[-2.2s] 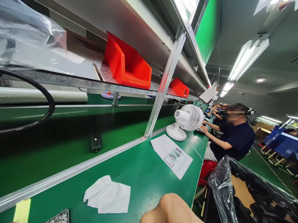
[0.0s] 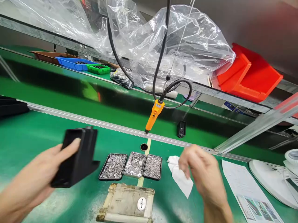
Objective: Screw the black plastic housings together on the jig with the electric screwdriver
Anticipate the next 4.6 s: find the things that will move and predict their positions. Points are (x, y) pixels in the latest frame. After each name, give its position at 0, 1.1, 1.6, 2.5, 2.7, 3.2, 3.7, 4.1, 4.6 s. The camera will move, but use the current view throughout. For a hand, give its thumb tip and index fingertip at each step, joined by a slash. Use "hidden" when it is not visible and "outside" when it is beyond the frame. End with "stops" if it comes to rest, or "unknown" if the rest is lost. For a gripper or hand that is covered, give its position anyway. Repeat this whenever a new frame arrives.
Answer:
black plastic housing: (77, 157) (110, 162) (109, 162) (123, 177) (132, 174) (143, 193) (143, 204) (141, 206) (139, 204)
left hand: (89, 143)/(88, 149) (113, 147)/(119, 152) (114, 148)/(119, 151) (123, 165)/(134, 160) (127, 177)/(127, 145) (133, 200)/(137, 168) (128, 218)/(138, 183) (121, 218)/(135, 183) (121, 219)/(134, 184)
right hand: (187, 153)/(185, 169) (151, 181)/(149, 183) (146, 201)/(141, 200) (138, 198)/(138, 180) (148, 198)/(152, 175) (156, 208)/(158, 181) (159, 221)/(157, 189) outside/(153, 191) outside/(152, 190)

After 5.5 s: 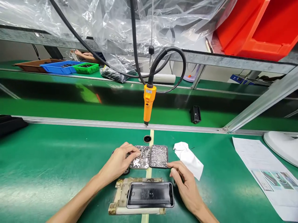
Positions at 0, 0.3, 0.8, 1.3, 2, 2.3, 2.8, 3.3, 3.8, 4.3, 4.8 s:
orange electric screwdriver: (149, 103) (149, 103) (149, 103) (149, 103) (149, 103) (149, 103) (149, 103) (149, 103) (149, 103) (149, 107) (161, 124)
left hand: (140, 152)/(140, 157) (139, 151)/(137, 157) (138, 153)/(139, 155) (137, 153)/(137, 160) (136, 151)/(135, 160) (137, 184)/(137, 197) (136, 213)/(147, 195) outside/(154, 193) (119, 164)/(119, 161) (118, 159)/(121, 163) (134, 172)/(135, 169)
right hand: (173, 170)/(167, 167) (172, 170)/(167, 166) (171, 170)/(166, 167) (170, 170)/(166, 167) (170, 169)/(166, 170) (171, 169)/(167, 168) (171, 169)/(166, 169) (170, 169)/(166, 167) (170, 147)/(169, 143) (141, 114)/(148, 106) (150, 122)/(147, 129)

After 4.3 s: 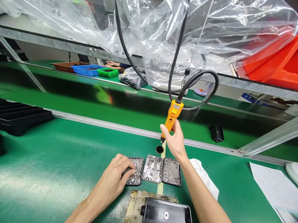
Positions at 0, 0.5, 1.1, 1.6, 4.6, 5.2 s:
black plastic housing: (167, 212) (167, 212) (167, 212) (167, 212) hidden (166, 219)
orange electric screwdriver: (171, 120) (205, 146) (197, 158) (199, 160) (183, 129) (220, 192)
small metal nut: hidden (149, 185) (151, 192) (151, 191) hidden hidden
left hand: (133, 167)/(134, 172) (150, 186)/(151, 183) (148, 188)/(152, 188) (149, 189)/(150, 189) unknown
right hand: (163, 125)/(168, 118) (186, 140)/(181, 146) (176, 152)/(172, 160) (175, 153)/(172, 162) (169, 124)/(172, 127) (196, 184)/(186, 187)

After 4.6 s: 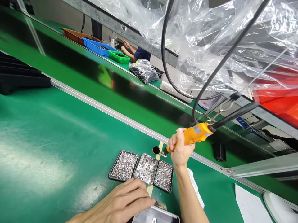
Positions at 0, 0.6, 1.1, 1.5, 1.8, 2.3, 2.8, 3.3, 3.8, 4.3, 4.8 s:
black plastic housing: hidden outside outside outside outside outside (152, 189) (151, 162) (146, 165) stops
orange electric screwdriver: (190, 136) (238, 217) (229, 221) outside outside outside (181, 125) stops
white wiping cloth: (196, 188) (196, 188) (196, 188) (196, 188) (196, 188) (196, 188) (189, 192) (156, 162) (144, 170) (140, 175) (140, 175)
right hand: (180, 128)/(181, 132) (213, 204)/(200, 204) (200, 208)/(189, 206) (188, 215)/outside (188, 220)/outside outside/(205, 212) (195, 171)/(190, 166) (170, 169)/(165, 167) (155, 175)/(151, 171) (153, 177)/(149, 175) (155, 178)/(149, 177)

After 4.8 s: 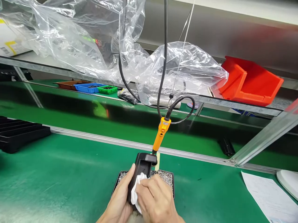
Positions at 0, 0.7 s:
white wiping cloth: (138, 189) (144, 180)

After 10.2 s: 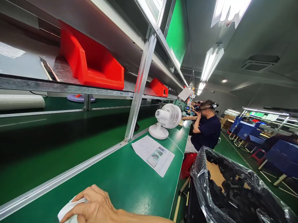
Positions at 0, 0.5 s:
white wiping cloth: (71, 211) (79, 206)
right hand: (75, 214)/(63, 219) (90, 201)/(73, 209)

